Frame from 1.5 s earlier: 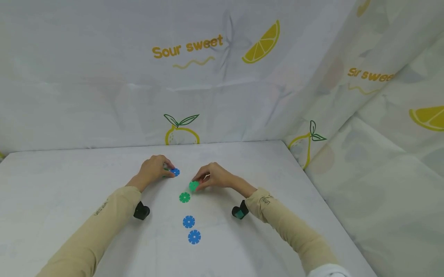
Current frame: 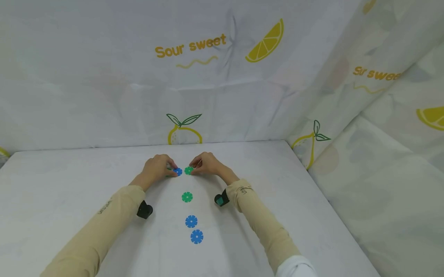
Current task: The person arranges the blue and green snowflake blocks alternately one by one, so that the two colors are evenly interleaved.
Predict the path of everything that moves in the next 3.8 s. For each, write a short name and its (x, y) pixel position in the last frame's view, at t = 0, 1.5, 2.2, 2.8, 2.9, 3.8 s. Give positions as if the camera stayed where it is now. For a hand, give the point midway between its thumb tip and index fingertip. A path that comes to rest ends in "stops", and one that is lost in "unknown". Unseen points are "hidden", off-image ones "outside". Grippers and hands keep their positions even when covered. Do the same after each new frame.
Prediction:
left hand: (180, 172) (181, 172) (185, 171) (190, 172) stops
right hand: (195, 170) (193, 171) (198, 166) (206, 183) (206, 188) (197, 221)

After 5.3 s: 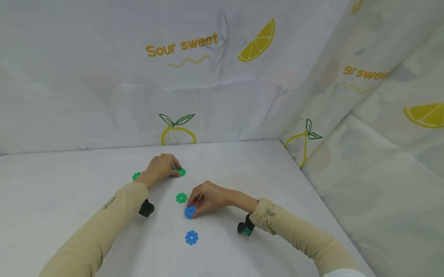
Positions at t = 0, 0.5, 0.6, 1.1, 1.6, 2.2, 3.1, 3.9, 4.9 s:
blue snowflake block: (190, 212) (195, 198) (196, 196) (196, 183) (194, 177) (191, 171) stops
left hand: (184, 173) (184, 173) (184, 173) (184, 173) (184, 173) (184, 173) (184, 173) (193, 171) (195, 171)
right hand: (195, 213) (201, 200) (201, 197) (202, 185) (199, 177) (196, 172) (195, 171) (204, 170) (192, 199)

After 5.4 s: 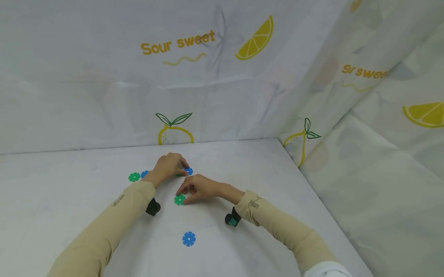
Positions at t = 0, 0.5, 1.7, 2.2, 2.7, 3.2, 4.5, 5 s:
green snowflake block: (180, 199) (186, 197) (202, 172) (201, 170) stops
left hand: (192, 171) (192, 171) (192, 172) (192, 172) (192, 172) (192, 172) (200, 170) (202, 172)
right hand: (185, 200) (191, 199) (208, 173) (207, 170) (205, 171) (204, 171) (209, 172) (208, 200)

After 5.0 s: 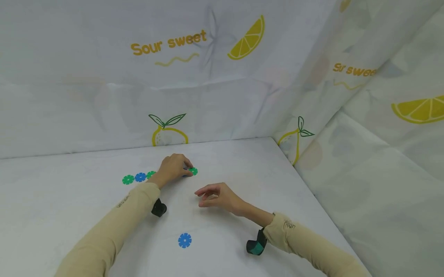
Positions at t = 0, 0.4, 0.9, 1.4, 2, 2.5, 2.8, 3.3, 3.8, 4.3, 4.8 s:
blue snowflake block: (185, 240) (185, 240) (185, 240) (185, 240) (185, 240) (187, 238) (189, 222) (200, 196) (206, 182) (206, 174) (203, 171)
right hand: (203, 200) (200, 226) (192, 235) (190, 240) (190, 242) (192, 241) (195, 224) (206, 198) (212, 184) (211, 175) (208, 171)

